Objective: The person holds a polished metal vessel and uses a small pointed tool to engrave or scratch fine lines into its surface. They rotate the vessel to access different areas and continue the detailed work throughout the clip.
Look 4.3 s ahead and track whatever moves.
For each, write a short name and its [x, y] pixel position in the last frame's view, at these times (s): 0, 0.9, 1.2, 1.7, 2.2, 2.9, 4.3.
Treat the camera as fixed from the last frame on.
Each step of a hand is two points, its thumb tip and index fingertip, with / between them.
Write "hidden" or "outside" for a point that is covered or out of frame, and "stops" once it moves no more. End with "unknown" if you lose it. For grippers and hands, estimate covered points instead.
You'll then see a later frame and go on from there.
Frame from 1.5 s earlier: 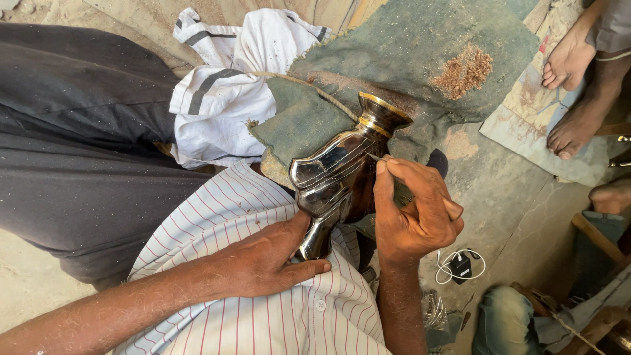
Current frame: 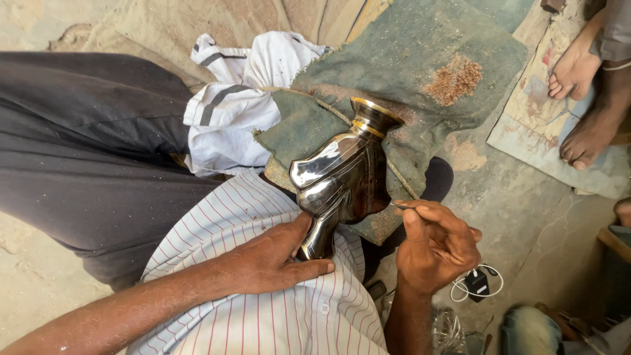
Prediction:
polished dark metal vase: [345, 177] [346, 180] [351, 181] [353, 181] [352, 178] [343, 187] [371, 171]
small pointed engraving tool: [406, 207] [373, 156] [380, 151] [379, 149] [439, 185] [413, 211] [407, 198]
left hand: [330, 266]/[318, 227] [362, 272]/[324, 258] [369, 273]/[330, 261] [368, 275]/[329, 267] [365, 275]/[325, 253] [345, 148]/[321, 93] [447, 124]/[430, 116]
right hand: [409, 210]/[421, 210] [372, 155]/[381, 155] [376, 150]/[388, 147] [375, 150]/[386, 147] [451, 192]/[461, 188] [422, 221]/[431, 218] [404, 199]/[418, 198]

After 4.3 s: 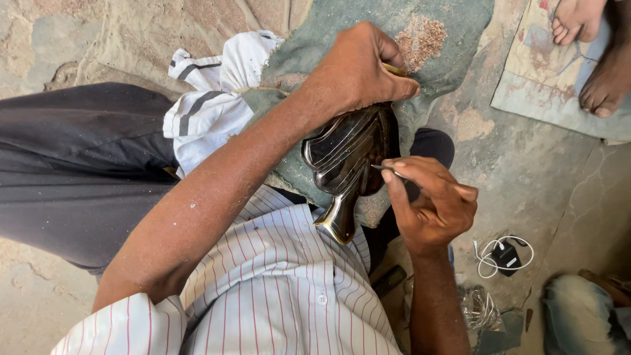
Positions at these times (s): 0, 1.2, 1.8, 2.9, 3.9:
small pointed engraving tool: [390, 171] [383, 162] [384, 172] [386, 189] [384, 200]
right hand: [388, 172]/[400, 168] [383, 162]/[393, 160] [386, 174]/[396, 172] [387, 188]/[395, 190] [385, 200]/[391, 204]

